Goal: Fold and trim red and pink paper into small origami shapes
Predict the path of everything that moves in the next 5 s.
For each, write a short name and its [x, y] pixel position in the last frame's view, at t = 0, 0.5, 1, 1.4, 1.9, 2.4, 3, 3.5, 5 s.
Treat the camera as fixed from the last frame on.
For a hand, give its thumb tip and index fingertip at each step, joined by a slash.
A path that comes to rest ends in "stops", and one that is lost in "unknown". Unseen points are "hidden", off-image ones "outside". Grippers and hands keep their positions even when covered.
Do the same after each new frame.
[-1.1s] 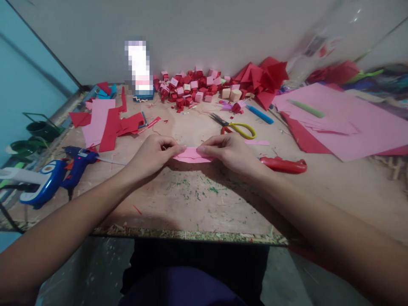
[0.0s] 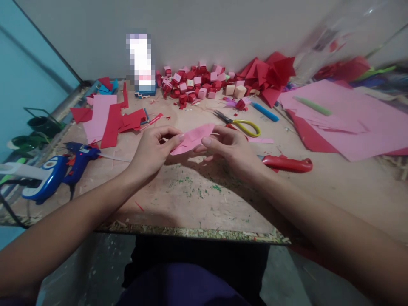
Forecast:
folded pink origami paper: [193, 139] [197, 146] [189, 142] [188, 143] [195, 144] [196, 149] [198, 148] [195, 152] [204, 158]
left hand: [186, 138]/[186, 141] [196, 148]/[189, 127] [201, 159]/[188, 114] [193, 157]/[186, 113] [190, 144]/[186, 141] [191, 142]/[185, 140] [192, 145]/[189, 143] [190, 145]/[190, 147] [198, 147]/[195, 146]
right hand: [197, 140]/[194, 138] [198, 146]/[197, 153] [196, 149]/[195, 156] [195, 151]/[195, 158] [200, 142]/[199, 145] [202, 142]/[201, 144] [202, 141]/[203, 147] [199, 146]/[193, 148] [195, 147]/[201, 152]

